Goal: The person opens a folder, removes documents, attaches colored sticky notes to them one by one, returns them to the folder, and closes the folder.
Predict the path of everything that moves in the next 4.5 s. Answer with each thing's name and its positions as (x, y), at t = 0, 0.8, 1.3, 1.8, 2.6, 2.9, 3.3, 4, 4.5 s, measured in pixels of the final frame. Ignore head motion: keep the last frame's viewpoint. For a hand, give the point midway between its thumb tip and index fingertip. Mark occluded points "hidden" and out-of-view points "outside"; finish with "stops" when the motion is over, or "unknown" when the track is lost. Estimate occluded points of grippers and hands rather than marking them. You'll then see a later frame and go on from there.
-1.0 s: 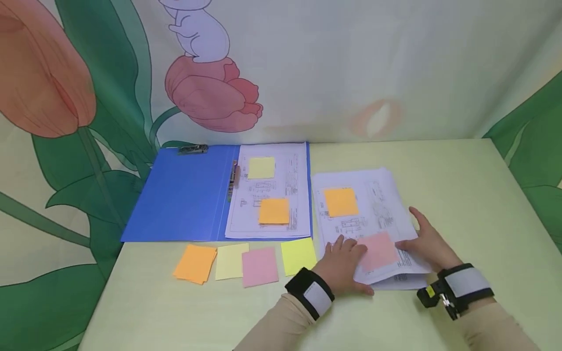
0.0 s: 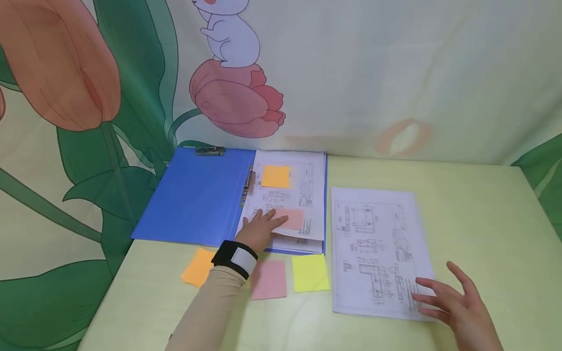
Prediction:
neon yellow sticky note pad: (310, 273) (310, 273) (312, 274) (309, 293) (307, 286) (312, 294) stops
neon yellow sticky note: hidden hidden hidden (311, 287) (395, 267) (352, 264) (367, 220) (360, 219) (360, 219)
right hand: (418, 257) (393, 274) (369, 280) (307, 272) (369, 263) (338, 260) (359, 213) (354, 212) (354, 212)

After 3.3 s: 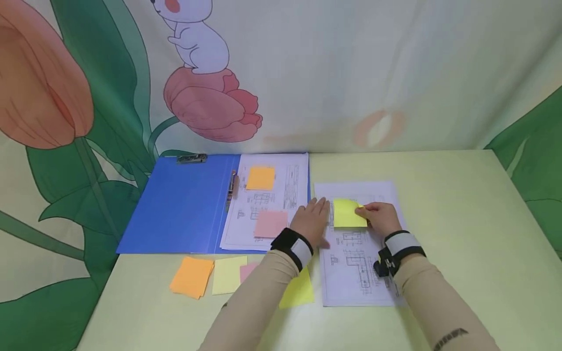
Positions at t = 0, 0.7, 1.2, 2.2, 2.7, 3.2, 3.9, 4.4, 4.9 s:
pale yellow sticky note pad: (227, 275) (227, 275) (227, 275) (227, 275) (227, 275) (231, 271) (296, 293) (261, 293) (236, 287)
pale yellow sticky note: hidden hidden hidden hidden hidden hidden hidden (381, 266) (365, 290)

